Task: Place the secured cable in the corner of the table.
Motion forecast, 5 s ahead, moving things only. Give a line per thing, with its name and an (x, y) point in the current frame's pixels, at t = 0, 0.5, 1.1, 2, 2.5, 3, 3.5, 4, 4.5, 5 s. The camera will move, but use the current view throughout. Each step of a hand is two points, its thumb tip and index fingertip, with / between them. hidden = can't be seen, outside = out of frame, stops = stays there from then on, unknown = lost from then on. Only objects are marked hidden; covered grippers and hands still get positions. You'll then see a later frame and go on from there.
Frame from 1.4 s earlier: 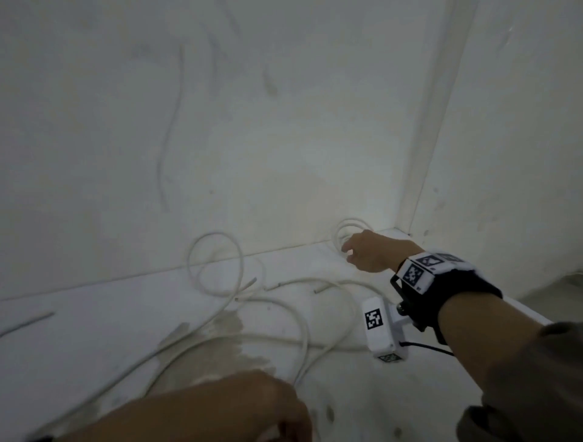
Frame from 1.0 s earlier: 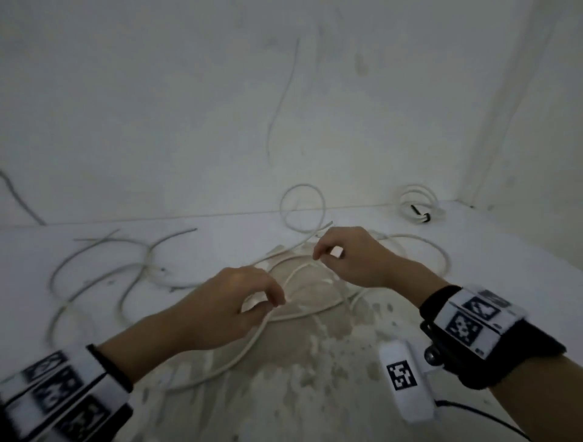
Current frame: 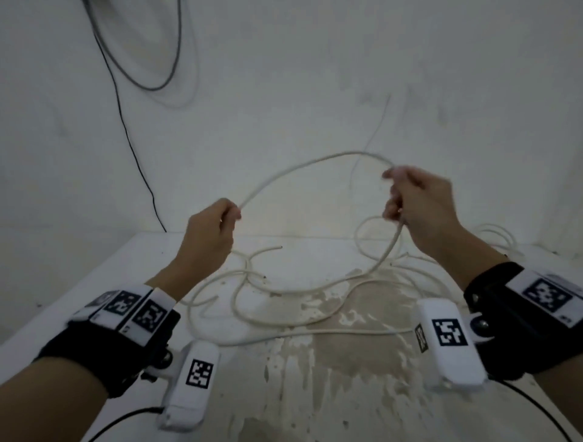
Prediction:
long white cable: (351, 153) (331, 178) (334, 174) (292, 231) (297, 265) (302, 248) (283, 250) (293, 234) (295, 252) (257, 206)
left hand: (233, 207)/(238, 218) (289, 199)/(294, 212) (230, 184)/(232, 193) (288, 211)/(300, 185) (279, 205)/(284, 243) (267, 197)/(277, 217) (268, 182)/(278, 212) (265, 178)/(280, 196) (269, 191)/(278, 214) (148, 156)/(145, 167)
right hand: (390, 171)/(378, 179) (325, 163)/(325, 165) (365, 176)/(364, 182) (273, 262)/(289, 260) (277, 219)/(291, 251) (286, 175)/(287, 217) (279, 201)/(274, 214) (295, 188)/(285, 197) (278, 198)/(273, 216) (283, 224)/(275, 227)

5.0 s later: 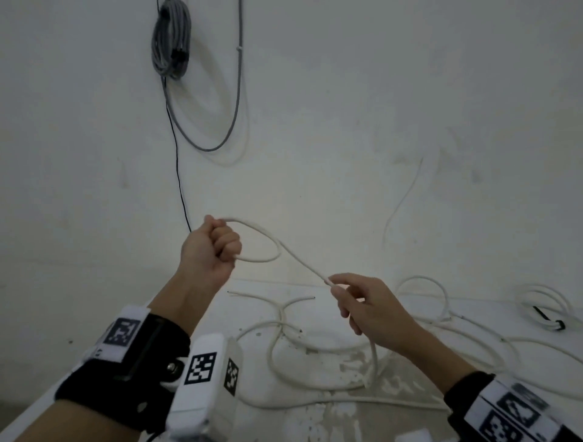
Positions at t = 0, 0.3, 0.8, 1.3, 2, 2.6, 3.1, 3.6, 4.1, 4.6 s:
long white cable: (291, 255) (277, 271) (312, 250) (296, 264) (296, 286) (307, 291) (317, 286) (318, 294) (319, 293) (309, 305)
left hand: (211, 214)/(212, 226) (211, 203)/(216, 204) (294, 239)/(301, 267) (277, 238)/(255, 247) (279, 243)/(274, 266) (300, 235)/(293, 260) (297, 234)/(305, 258) (280, 244)/(306, 274) (292, 261)/(298, 267) (292, 269)/(293, 278)
right hand: (332, 283)/(323, 285) (319, 284)/(312, 289) (301, 246)/(322, 230) (302, 246)/(289, 252) (309, 245)/(293, 250) (319, 237)/(323, 267) (331, 224)/(342, 265) (330, 227)/(331, 264) (332, 236)/(327, 266) (322, 253)/(304, 252)

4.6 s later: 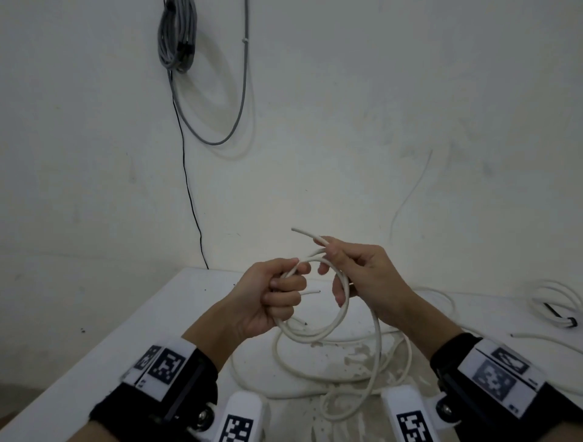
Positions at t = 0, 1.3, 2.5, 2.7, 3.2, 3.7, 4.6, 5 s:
long white cable: (313, 297) (316, 280) (291, 243) (308, 266) (311, 271) (327, 271) (323, 268) (252, 256)
left hand: (297, 262)/(298, 270) (291, 233)/(289, 254) (283, 221)/(278, 243) (299, 230)/(296, 245) (298, 241)/(296, 250) (297, 216)/(302, 252) (290, 222)/(282, 252) (237, 208)/(248, 225)
right hand: (327, 245)/(309, 245) (335, 255)/(319, 262) (338, 229)/(346, 236) (328, 209)/(350, 226) (331, 230)/(306, 238) (332, 235)/(323, 231) (338, 234)/(324, 255) (317, 314)/(305, 306)

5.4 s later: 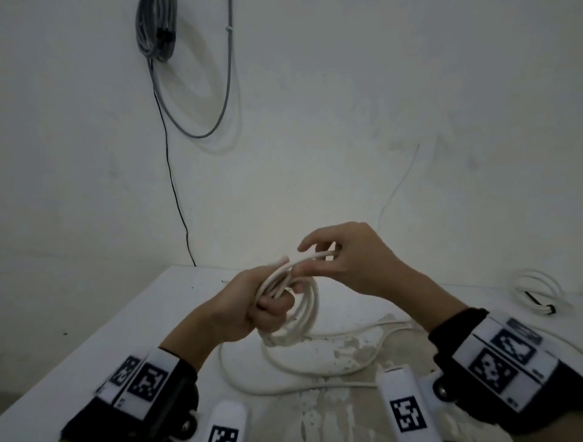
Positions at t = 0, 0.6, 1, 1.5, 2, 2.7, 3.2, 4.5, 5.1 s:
long white cable: (289, 301) (299, 271) (311, 274) (317, 290) (295, 263) (310, 264) (314, 272) (315, 306) (323, 321)
left hand: (289, 255)/(296, 289) (281, 229)/(276, 256) (283, 214)/(283, 261) (293, 246)/(297, 272) (259, 230)/(263, 252) (278, 236)/(288, 264) (281, 241)/(299, 264) (285, 285)/(299, 304) (307, 282)/(310, 302)
right hand: (292, 267)/(300, 254) (331, 229)/(307, 258) (316, 218)/(322, 265) (315, 232)/(321, 269) (325, 238)/(300, 251) (343, 230)/(322, 252) (338, 238)/(319, 263) (325, 259)/(335, 287) (321, 243)/(310, 286)

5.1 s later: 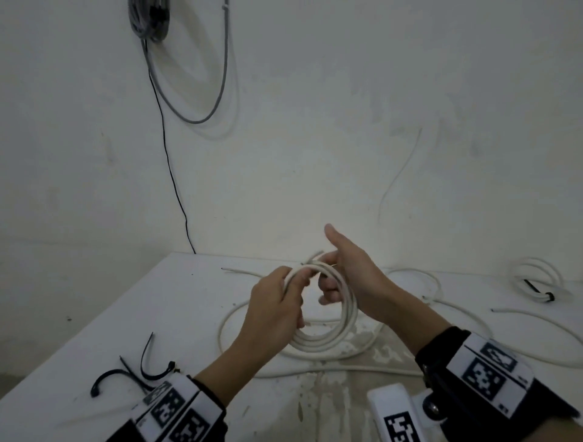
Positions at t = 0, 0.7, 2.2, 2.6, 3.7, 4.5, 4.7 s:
long white cable: (319, 306) (312, 293) (265, 312) (225, 376) (155, 399) (152, 347) (164, 347)
left hand: (304, 267)/(307, 288) (293, 260)/(305, 236) (257, 257)/(258, 290) (220, 319)/(224, 349) (144, 330)/(150, 369) (110, 300)/(122, 350) (127, 295)/(131, 350)
right hand: (318, 229)/(306, 272) (318, 257)/(316, 250) (273, 276)/(276, 287) (219, 330)/(214, 326) (153, 355)/(149, 375) (159, 313)/(154, 320) (160, 298)/(160, 289)

